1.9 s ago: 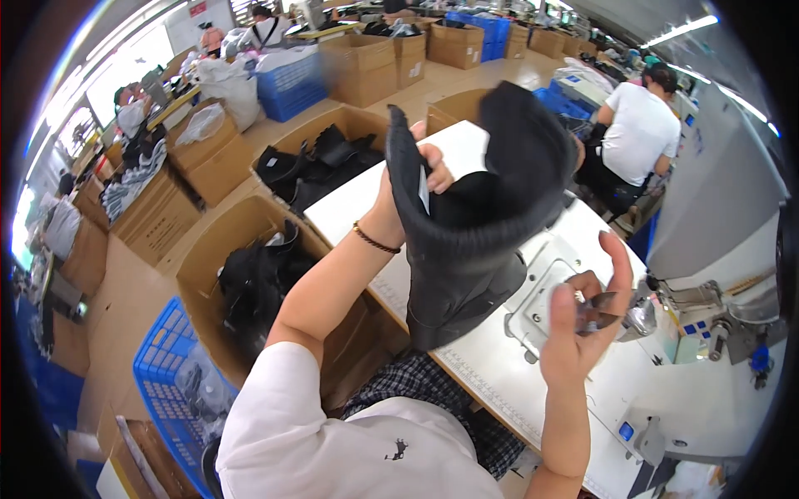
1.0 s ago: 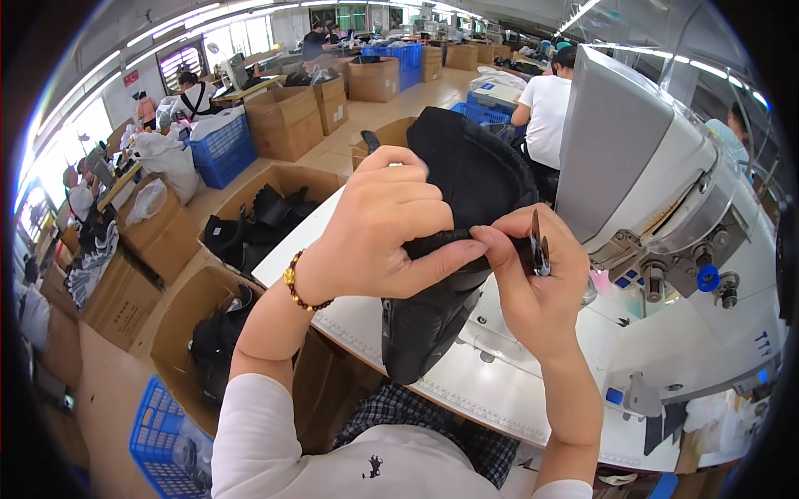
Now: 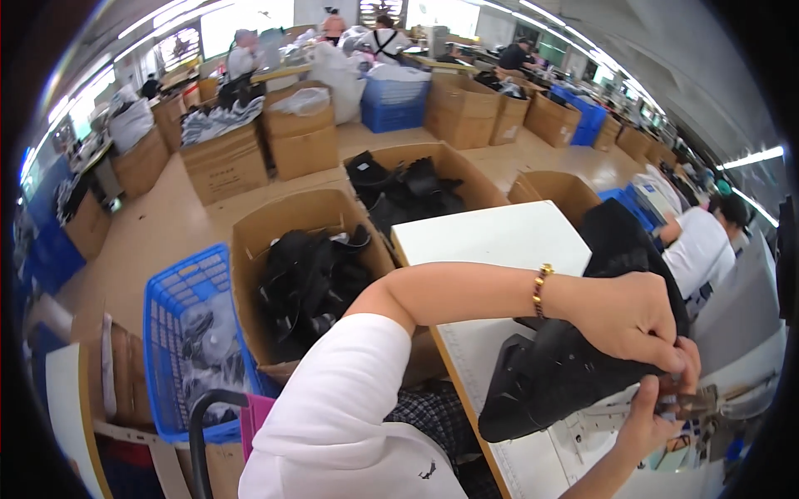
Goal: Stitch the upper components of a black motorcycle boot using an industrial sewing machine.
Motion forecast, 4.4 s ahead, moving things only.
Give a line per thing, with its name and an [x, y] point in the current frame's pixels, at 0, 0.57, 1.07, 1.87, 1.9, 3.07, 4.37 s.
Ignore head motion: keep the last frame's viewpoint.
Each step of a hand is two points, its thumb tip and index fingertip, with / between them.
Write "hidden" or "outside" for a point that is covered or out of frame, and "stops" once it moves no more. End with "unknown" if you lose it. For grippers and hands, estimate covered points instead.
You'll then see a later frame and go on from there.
black boot upper: [574, 349] [607, 327] [625, 344] [620, 339] [620, 339] [628, 341] [526, 109]
thread snips: [684, 403] [661, 456] [664, 442] [683, 374] [683, 374] [688, 376] [596, 430]
left hand: [665, 370]/[628, 347] [638, 363]/[613, 332] [661, 341]/[631, 325] [675, 327]/[638, 317] [675, 328]/[638, 318] [695, 328]/[646, 324] [479, 57]/[458, 47]
right hand: [648, 375]/[679, 350] [623, 416]/[640, 405] [627, 436]/[636, 415] [649, 347]/[660, 363] [648, 346]/[660, 363] [656, 353]/[671, 362] [584, 415]/[583, 415]

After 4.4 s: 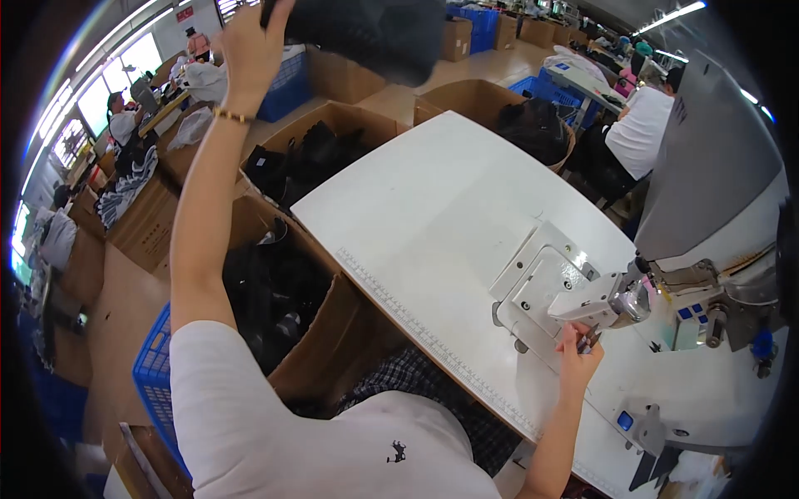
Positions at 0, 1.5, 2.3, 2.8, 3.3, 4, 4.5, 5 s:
black boot upper: hidden [246, 247] [482, 198] [475, 198] [497, 207] [507, 218] [489, 236] [479, 248]
thread snips: [588, 338] [544, 351] [527, 365] [510, 358] [486, 283] [522, 312] [536, 336] [543, 340]
left hand: [291, 8]/[271, 10] [225, 237]/[229, 252] [526, 278]/[522, 275] [398, 164]/[396, 170] [446, 164]/[455, 179] [457, 210]/[476, 219] [412, 226]/[429, 205] [414, 213]/[428, 187]
right hand: [569, 325]/[569, 325] [528, 342]/[530, 343] [504, 354]/[506, 354] [488, 349]/[500, 331] [473, 261]/[486, 254] [494, 296]/[536, 286] [525, 315]/[530, 316] [511, 322]/[520, 320]

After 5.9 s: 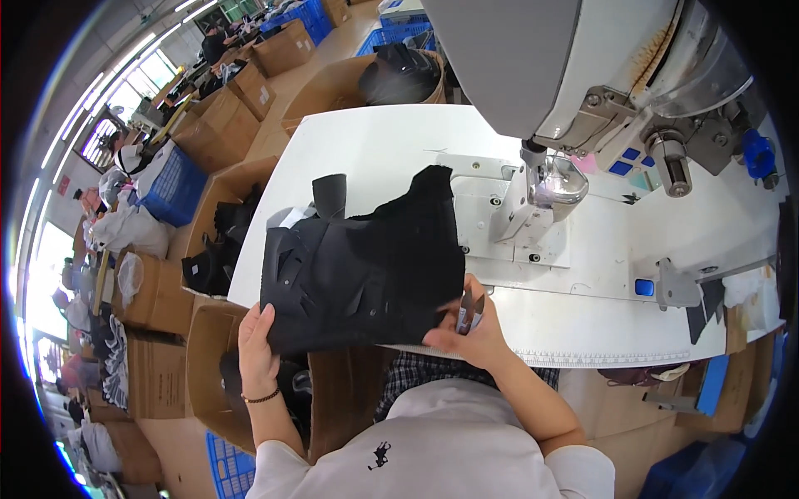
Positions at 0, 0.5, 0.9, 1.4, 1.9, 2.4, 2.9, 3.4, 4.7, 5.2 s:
black boot upper: [365, 274] [367, 281] [374, 259] [378, 249] [382, 249] [388, 154] [467, 196] [467, 234] [461, 224] [457, 229]
thread snips: [469, 312] [443, 319] [452, 321] [459, 304] [441, 341] [687, 243] hidden hidden hidden hidden
left hand: [273, 304]/[290, 297] [269, 308]/[285, 303] [277, 277]/[295, 279] [277, 236]/[284, 236] [428, 346]/[369, 307] [341, 191]/[350, 140] [459, 193]/[463, 166] [481, 289]/[507, 263] [413, 112]/[418, 84] [413, 112]/[418, 86]
right hand: [428, 333]/[441, 295] [418, 340]/[420, 325] [424, 325]/[426, 314] [450, 272]/[458, 283] [406, 352]/[401, 343] [655, 206]/[655, 192] [592, 142]/[595, 130] [611, 188]/[610, 175] [585, 198]/[576, 186] [574, 170]/[562, 164]

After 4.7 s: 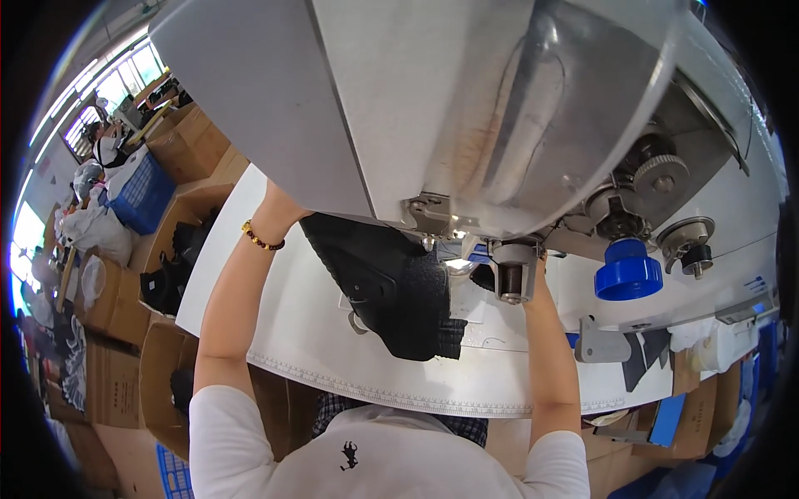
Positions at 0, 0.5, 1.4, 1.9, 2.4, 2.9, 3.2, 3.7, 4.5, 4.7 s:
black boot upper: [385, 274] [383, 277] [387, 265] [377, 266] [379, 260] [378, 256] [372, 258] [370, 264] [371, 259] [373, 258]
thread snips: hidden hidden [447, 335] [456, 340] [435, 328] [443, 318] [467, 313] [464, 340] [463, 339] [466, 326]
left hand: [336, 173]/[340, 146] [336, 172]/[341, 148] [384, 327]/[411, 315] [386, 340]/[415, 317] [367, 313]/[398, 294] [370, 307]/[403, 287] [394, 318]/[420, 292] [383, 339]/[400, 332] [380, 338]/[400, 334] [384, 329]/[402, 323]
right hand: [504, 257]/[497, 244] [500, 226]/[491, 218] [410, 333]/[412, 334] [416, 341]/[414, 325] [392, 322]/[388, 318] [399, 313]/[400, 306] [421, 321]/[427, 313] [421, 335]/[420, 348] [421, 324]/[425, 348] [424, 313]/[434, 338]

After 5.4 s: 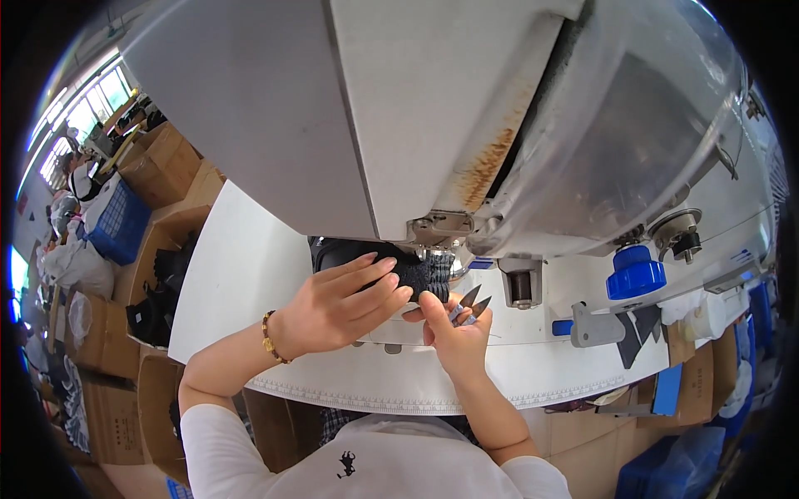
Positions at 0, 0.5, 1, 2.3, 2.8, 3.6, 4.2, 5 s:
black boot upper: [368, 256] [369, 249] [369, 253] [312, 281] [319, 286] [309, 294] [314, 287] [328, 327]
thread snips: [467, 307] [489, 293] [451, 269] hidden [449, 342] [439, 330] [447, 310] [454, 315]
left hand: [383, 303]/[405, 292] [389, 285]/[402, 273] [390, 293]/[405, 286] [417, 286]/[421, 275] [344, 344]/[391, 282] [332, 356]/[403, 299] [339, 345]/[408, 280] [371, 337]/[368, 251]
right hand: [427, 291]/[425, 310] [493, 300]/[477, 293] [467, 284]/[480, 280] [476, 270]/[487, 227] [418, 327]/[424, 309] [400, 324]/[393, 322] [409, 309]/[404, 291] [420, 308]/[424, 332]

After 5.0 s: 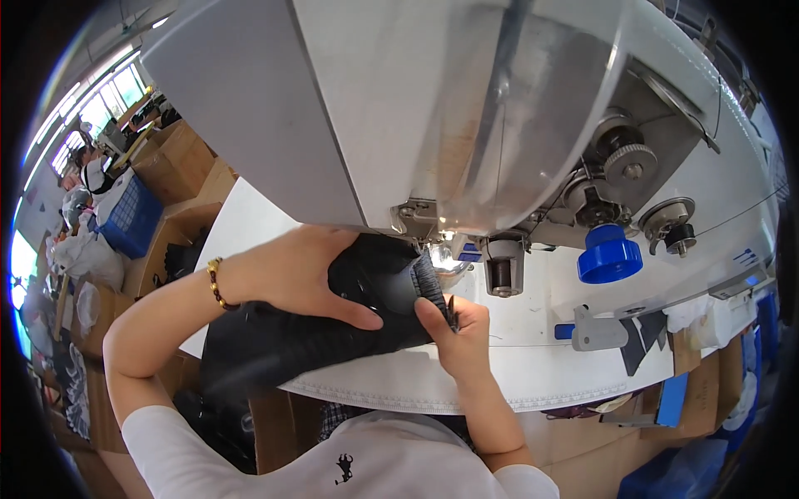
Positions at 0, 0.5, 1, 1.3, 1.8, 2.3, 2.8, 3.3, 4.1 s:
black boot upper: [327, 318] [332, 345] [355, 357] [374, 361] [366, 361] [347, 338] [336, 304] [332, 289] [319, 276]
thread snips: [452, 312] [475, 299] [486, 302] [487, 293] [490, 279] [485, 290] [480, 297] [462, 299] [462, 320]
left hand: [367, 328]/[369, 246] [415, 311]/[401, 234] [418, 302]/[401, 257] [426, 300]/[411, 272] [427, 284]/[424, 258] [429, 275]/[427, 251] [420, 284]/[421, 240] [315, 301]/[347, 230] unknown
right hand: [417, 303]/[422, 328] [435, 307]/[435, 285] [450, 302]/[451, 280] [461, 300]/[460, 284] [459, 284]/[472, 269] [453, 281]/[461, 280] [444, 277]/[452, 290] [422, 300]/[425, 287] [433, 323]/[423, 320]

